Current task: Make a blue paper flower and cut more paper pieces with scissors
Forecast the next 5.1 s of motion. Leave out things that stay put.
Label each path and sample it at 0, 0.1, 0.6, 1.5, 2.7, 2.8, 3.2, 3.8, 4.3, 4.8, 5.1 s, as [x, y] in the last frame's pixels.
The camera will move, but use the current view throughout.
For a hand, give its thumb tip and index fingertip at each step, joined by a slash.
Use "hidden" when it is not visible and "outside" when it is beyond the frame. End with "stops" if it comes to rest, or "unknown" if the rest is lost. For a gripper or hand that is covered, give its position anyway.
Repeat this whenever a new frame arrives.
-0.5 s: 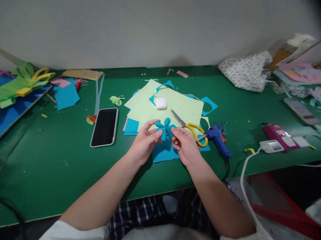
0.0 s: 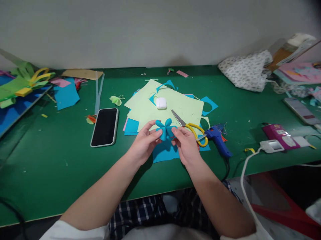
blue paper flower: [166, 129] [166, 129] [166, 129] [172, 134] [167, 126] [168, 127] [168, 126] [168, 129] [97, 98] [104, 102] [105, 103]
left hand: [163, 130]/[160, 122] [163, 130]/[160, 123] [164, 130]/[161, 123] [164, 132]/[165, 125] [164, 134]/[162, 133] [165, 137]/[165, 134] [162, 140]/[167, 135] [160, 131]/[165, 129] [90, 101]/[93, 100] [96, 103]/[98, 103] [92, 104]/[95, 103]
right hand: [172, 127]/[172, 133] [172, 127]/[172, 132] [172, 127]/[171, 134] [182, 122]/[183, 132] [181, 124]/[179, 121] [178, 127]/[178, 119] [177, 128]/[174, 126] [177, 127]/[173, 125] [173, 132]/[169, 131] [166, 137]/[161, 137] [165, 137]/[160, 138]

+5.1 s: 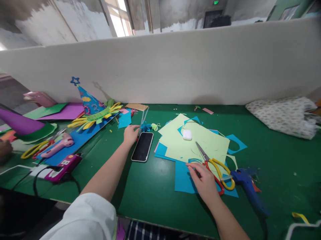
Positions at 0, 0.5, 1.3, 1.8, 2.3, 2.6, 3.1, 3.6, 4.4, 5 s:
blue paper flower: [146, 127] [146, 125] [146, 127] hidden hidden hidden [146, 127] [147, 127] [176, 152] [186, 167]
left hand: [139, 128]/[140, 126] [143, 126]/[141, 124] [144, 123]/[143, 123] [155, 127]/[154, 129] [155, 123]/[154, 125] [152, 124]/[152, 126] [137, 126]/[138, 125] [143, 127]/[142, 129] [168, 154]/[170, 153] [180, 166]/[180, 166]
right hand: [190, 167]/[185, 166] [190, 168]/[185, 167] [189, 168]/[185, 168] [189, 168]/[184, 168] [188, 169]/[184, 168] [188, 170]/[183, 169] [186, 171]/[182, 170] [186, 171]/[182, 170] [197, 164]/[192, 161] [191, 167]/[188, 168]

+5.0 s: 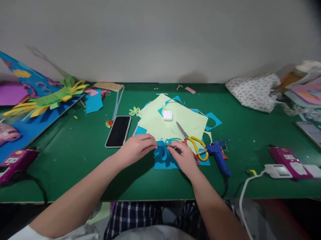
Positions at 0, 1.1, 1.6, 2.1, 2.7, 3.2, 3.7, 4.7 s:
left hand: [156, 147]/[158, 148] [161, 148]/[163, 146] [155, 149]/[157, 147] [121, 129]/[124, 128] [106, 125]/[108, 123] [104, 126]/[106, 125] [109, 123]/[108, 124] unknown

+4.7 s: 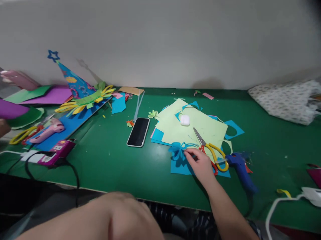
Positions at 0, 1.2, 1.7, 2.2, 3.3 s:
blue paper flower: [177, 151] [181, 154] [182, 153] [194, 136] [203, 133]
right hand: [186, 152]/[184, 153] [189, 149]/[186, 150] [188, 150]/[186, 150] [204, 139]/[198, 137] [214, 136]/[209, 134]

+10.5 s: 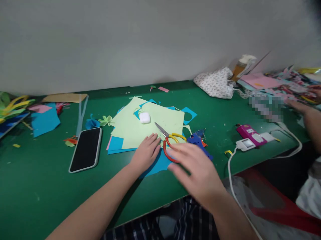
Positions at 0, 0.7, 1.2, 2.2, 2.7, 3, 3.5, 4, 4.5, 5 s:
red and yellow scissors: [168, 136] [168, 136] [174, 135] [199, 129] [192, 131] [186, 129] [203, 126] [203, 129] [200, 126] [212, 122]
blue glue gun: [198, 141] [205, 134] [224, 143] stops
thin blue paper scraps: [162, 153] [173, 166] [178, 175] hidden hidden hidden hidden hidden hidden hidden
left hand: [160, 147]/[161, 139] [165, 170]/[168, 160] [168, 160]/[166, 149] [199, 195]/[205, 182] unknown
right hand: [180, 160]/[178, 149] [198, 141]/[196, 138] [183, 149]/[180, 134] [200, 138]/[197, 125] [193, 146]/[192, 128] [185, 141]/[184, 128] [204, 135]/[198, 123] [205, 135]/[197, 124] [206, 126]/[190, 123] [212, 123]/[204, 118]

